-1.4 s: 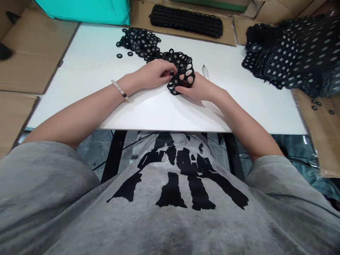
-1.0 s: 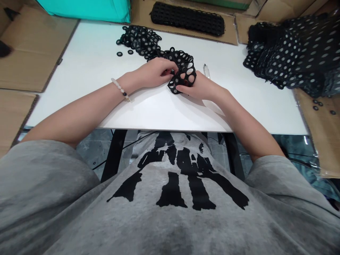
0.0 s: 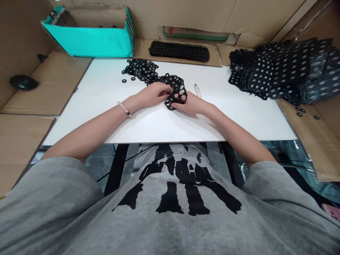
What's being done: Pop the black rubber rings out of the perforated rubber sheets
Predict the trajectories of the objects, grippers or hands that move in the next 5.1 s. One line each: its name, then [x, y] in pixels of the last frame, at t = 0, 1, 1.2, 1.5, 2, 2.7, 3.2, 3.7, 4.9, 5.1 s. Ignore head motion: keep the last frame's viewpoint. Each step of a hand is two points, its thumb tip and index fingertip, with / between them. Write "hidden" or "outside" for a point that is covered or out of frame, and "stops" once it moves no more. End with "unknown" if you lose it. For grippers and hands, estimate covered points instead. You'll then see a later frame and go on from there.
left hand: [166, 96]/[172, 97] [166, 96]/[171, 96] [167, 96]/[171, 96] [168, 97]/[170, 96] [167, 96]/[170, 96] [175, 100]/[171, 93] [172, 96]/[173, 91] [172, 99]/[170, 95] stops
right hand: [169, 107]/[175, 105] [169, 107]/[174, 106] [169, 106]/[174, 106] [170, 106]/[175, 107] [167, 103]/[173, 106] [163, 99]/[171, 102] [167, 92]/[174, 97] [167, 92]/[172, 100] [168, 95]/[173, 102] [167, 96]/[173, 103]

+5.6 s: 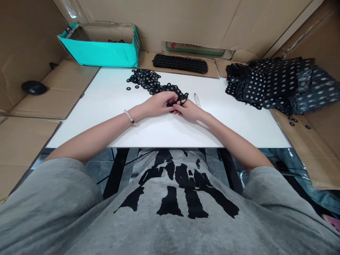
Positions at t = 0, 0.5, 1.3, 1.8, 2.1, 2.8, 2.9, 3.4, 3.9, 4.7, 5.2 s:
right hand: [171, 106]/[175, 112] [171, 107]/[176, 114] [170, 108]/[176, 114] [168, 109]/[177, 113] [168, 110]/[176, 113] [171, 112]/[178, 113] stops

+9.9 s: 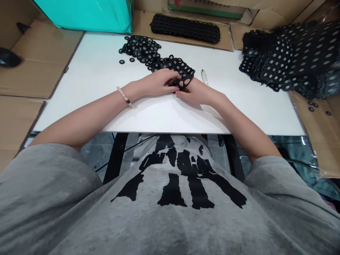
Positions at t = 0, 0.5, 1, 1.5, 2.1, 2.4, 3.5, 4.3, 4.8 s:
left hand: [177, 91]/[178, 86] [176, 91]/[180, 86] [175, 91]/[179, 86] [176, 91]/[178, 85] [176, 79]/[171, 69] [179, 81]/[173, 78] [167, 67]/[165, 68] [172, 74]/[167, 67] [157, 62]/[154, 61]
right hand: [173, 95]/[180, 94] [174, 95]/[181, 94] [175, 95]/[180, 94] [172, 95]/[178, 95] [167, 81]/[176, 87] [169, 80]/[177, 93] [174, 82]/[176, 88] [169, 78]/[174, 88] [171, 83]/[177, 83]

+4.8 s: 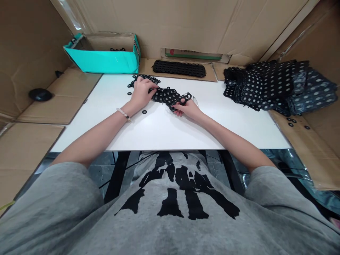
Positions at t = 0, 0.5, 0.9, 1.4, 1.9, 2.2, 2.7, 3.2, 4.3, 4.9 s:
left hand: [158, 92]/[156, 92] [174, 110]/[172, 107] [173, 105]/[172, 106] [171, 106]/[171, 108] [173, 108]/[172, 109] [173, 108]/[172, 110] [172, 108]/[171, 110] [173, 110]/[173, 110] stops

